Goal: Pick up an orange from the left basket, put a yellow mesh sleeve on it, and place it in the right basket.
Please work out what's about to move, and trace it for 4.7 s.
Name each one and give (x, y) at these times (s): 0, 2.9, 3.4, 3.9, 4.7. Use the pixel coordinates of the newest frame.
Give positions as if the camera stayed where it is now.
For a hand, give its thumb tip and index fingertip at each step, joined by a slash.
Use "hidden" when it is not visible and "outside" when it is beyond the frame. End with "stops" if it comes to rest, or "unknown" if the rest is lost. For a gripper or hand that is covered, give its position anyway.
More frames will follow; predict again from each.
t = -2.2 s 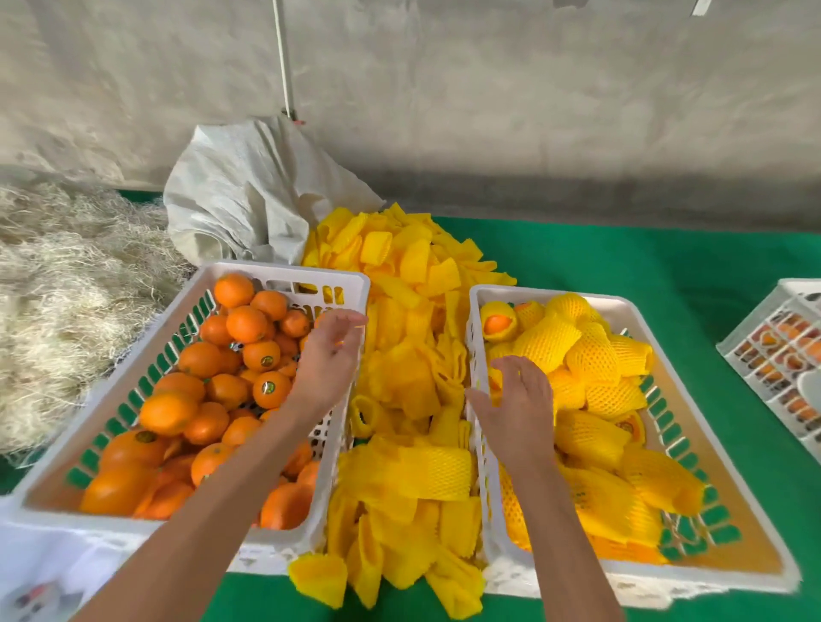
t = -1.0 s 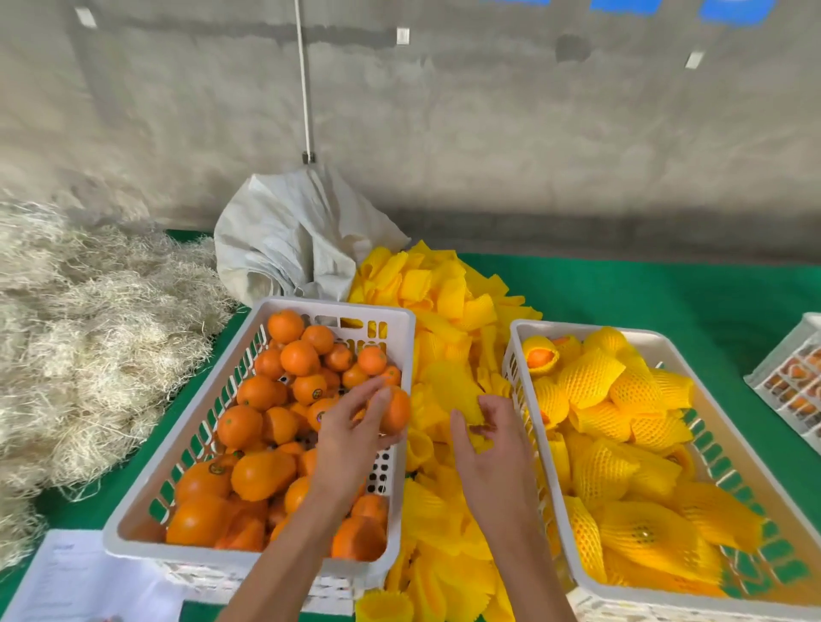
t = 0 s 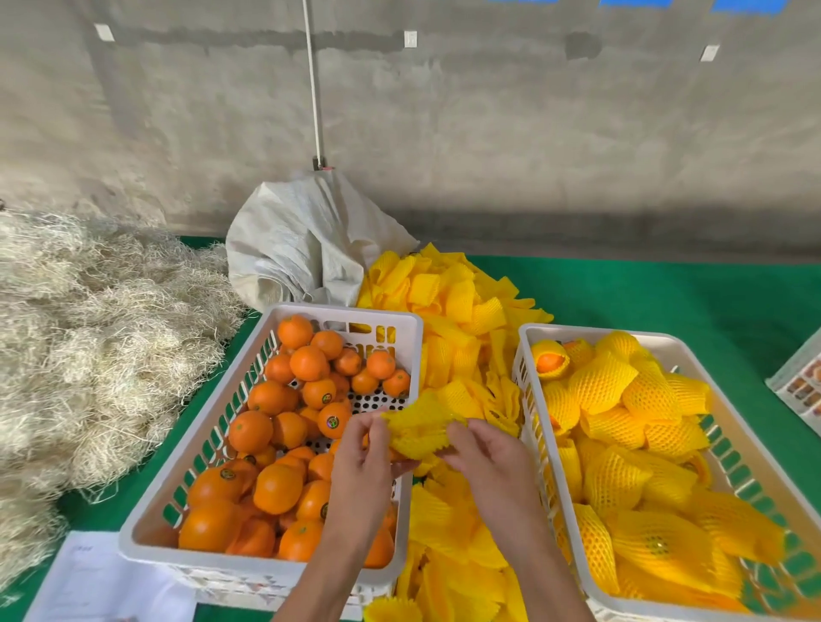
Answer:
orange: hidden hidden (457, 450) (594, 456) (578, 482)
yellow mesh sleeve: (422, 426) hidden (456, 449) (590, 453) (578, 479)

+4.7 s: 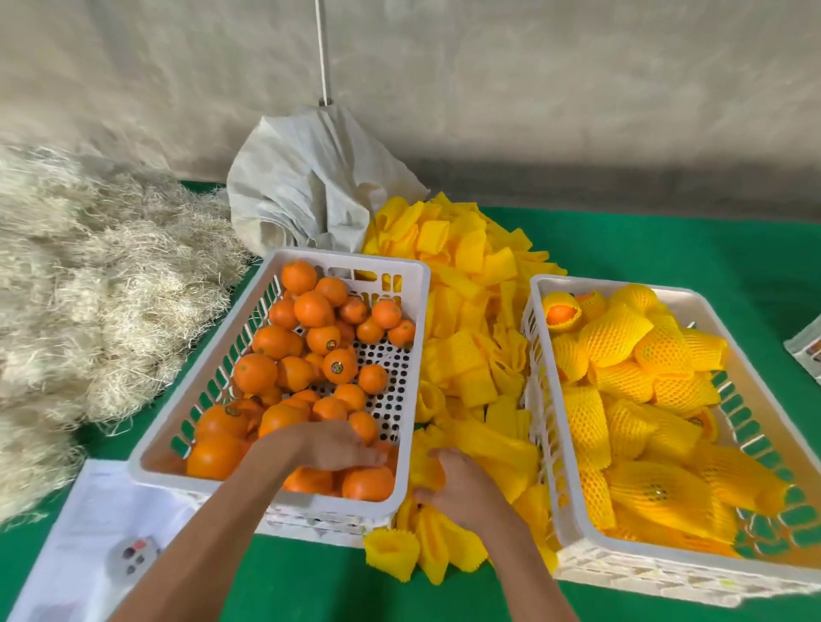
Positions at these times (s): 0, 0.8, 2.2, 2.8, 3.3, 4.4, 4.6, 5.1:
orange: hidden (401, 366) (431, 423) (434, 434) (457, 406) (626, 500) stops
yellow mesh sleeve: hidden (451, 357) (424, 416) (431, 432) (454, 403) (623, 506) stops
left hand: (387, 457)/(362, 470) (411, 390)/(390, 337) (403, 388)/(421, 383) (400, 397)/(434, 398) (424, 364)/(439, 389) (356, 485)/(350, 439) (355, 448)/(353, 427) (381, 381)/(361, 346)
right hand: (414, 483)/(430, 447) (445, 373)/(463, 359) (453, 379)/(438, 380) (450, 393)/(435, 394) (441, 408)/(471, 361) (458, 443)/(474, 408) (474, 458)/(489, 419) (482, 424)/(487, 420)

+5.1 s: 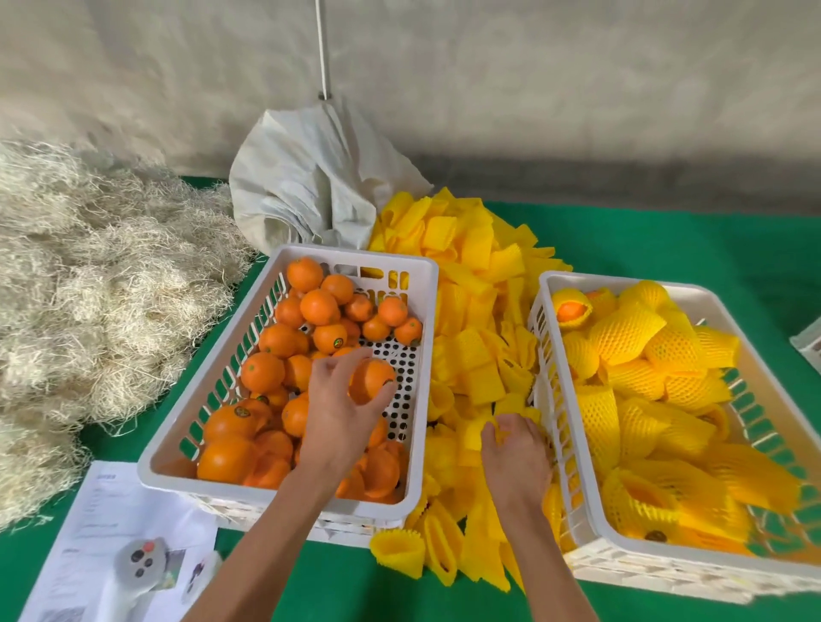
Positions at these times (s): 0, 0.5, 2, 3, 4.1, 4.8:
orange: (373, 380) (450, 384) (433, 369) (495, 427) (499, 379) (511, 393)
yellow mesh sleeve: (494, 426) (474, 352) (472, 392) (490, 421) (498, 375) (505, 392)
left hand: (392, 381)/(371, 346) (453, 388)/(444, 363) (455, 403)/(419, 368) (460, 444)/(474, 415) (456, 389)/(475, 408) (495, 423)/(475, 384)
right hand: (492, 422)/(497, 418) (468, 393)/(477, 385) (466, 400)/(464, 395) (508, 379)/(496, 385) (460, 407)/(509, 353) (541, 383)/(503, 385)

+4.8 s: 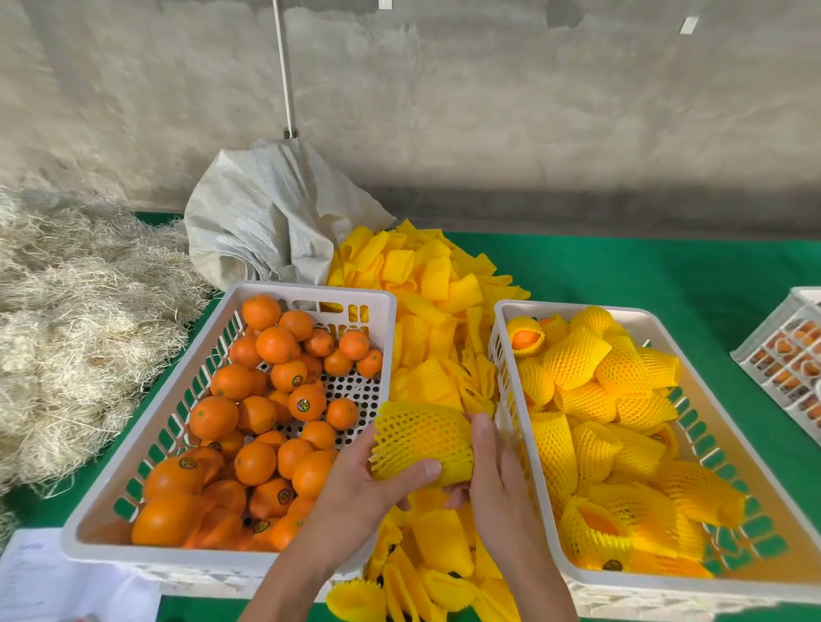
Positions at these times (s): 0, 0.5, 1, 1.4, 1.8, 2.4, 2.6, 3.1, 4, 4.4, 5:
orange: (430, 444) (404, 440) (428, 451) (455, 421) (487, 407) (570, 412) (645, 459) stops
yellow mesh sleeve: (423, 442) (401, 437) (428, 447) (463, 409) (491, 398) (573, 409) (645, 459) stops
orange: hidden hidden hidden hidden hidden hidden hidden hidden (313, 445) (420, 420) (414, 426)
yellow mesh sleeve: hidden hidden hidden hidden hidden hidden hidden hidden (443, 495) (453, 404) (448, 421)
left hand: (440, 464)/(424, 422) (429, 426)/(408, 405) (427, 427)/(428, 417) (416, 422)/(424, 400) (459, 424)/(460, 410) (516, 420)/(522, 394) (546, 425)/(561, 405) (357, 410)/(367, 404) (333, 432)/(326, 409) (450, 413)/(435, 392) (428, 426)/(425, 401)
right hand: (485, 419)/(452, 421) (440, 430)/(437, 413) (454, 422)/(454, 412) (426, 433)/(481, 386) (483, 427)/(500, 384) (552, 411)/(517, 411) (586, 428)/(550, 418) (442, 447)/(454, 427) (449, 460)/(446, 455) (465, 417)/(471, 403) (452, 434)/(462, 404)

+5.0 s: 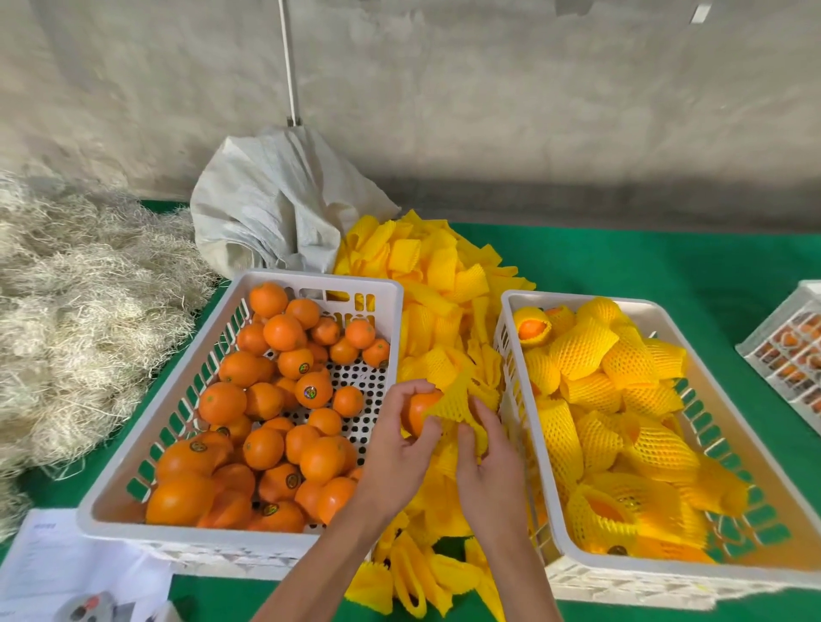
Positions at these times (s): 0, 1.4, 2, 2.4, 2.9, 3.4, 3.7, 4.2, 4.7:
orange: (423, 412) (437, 425) (439, 431) (429, 407) (443, 421) (439, 392) (452, 424) (599, 424) (614, 461)
yellow mesh sleeve: (457, 408) (437, 432) (439, 429) (430, 409) (444, 422) (436, 394) (446, 424) (596, 422) (614, 458)
left hand: (437, 412)/(435, 387) (414, 425)/(435, 419) (414, 418)/(440, 419) (403, 399)/(440, 395) (421, 414)/(446, 416) (401, 377)/(436, 387) (413, 385)/(442, 382) (566, 428)/(560, 391) (476, 417)/(491, 420)
right hand: (462, 420)/(471, 392) (472, 422)/(456, 412) (477, 410)/(471, 405) (474, 415)/(470, 395) (485, 428)/(477, 396) (465, 422)/(474, 385) (440, 438)/(476, 386) (602, 453)/(636, 434) (510, 449)/(534, 419)

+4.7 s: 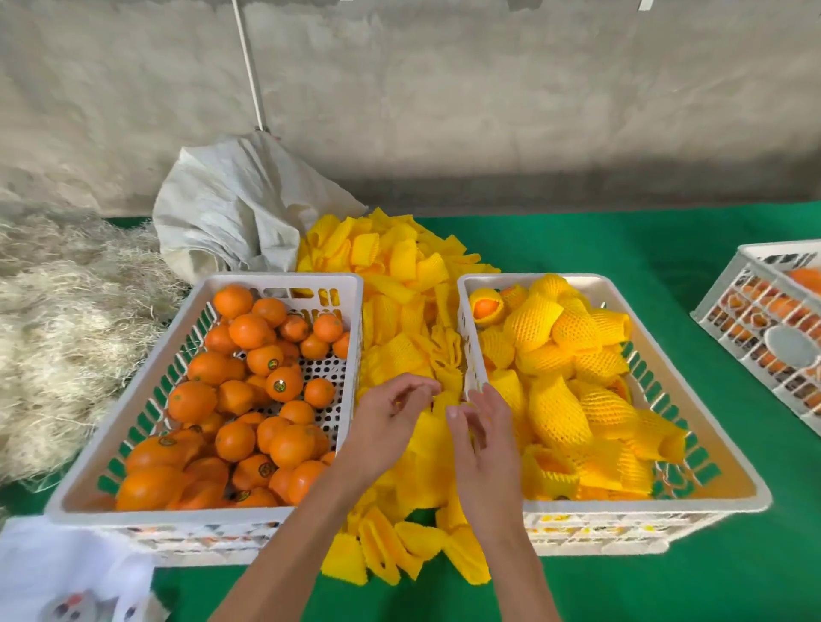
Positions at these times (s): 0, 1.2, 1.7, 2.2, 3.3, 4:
orange: hidden (297, 384) (373, 372) (369, 377) (392, 398) (390, 408)
yellow mesh sleeve: hidden (382, 457) (410, 389) (409, 407) (411, 401) (392, 408)
left hand: (425, 385)/(439, 388) (315, 385)/(287, 362) (413, 381)/(374, 338) (389, 388)/(375, 350) (393, 391)/(404, 379) (368, 381)/(407, 376)
right hand: (454, 411)/(478, 383) (366, 470)/(365, 470) (414, 383)/(424, 378) (433, 403)/(433, 384) (430, 367)/(418, 358) (420, 382)/(413, 378)

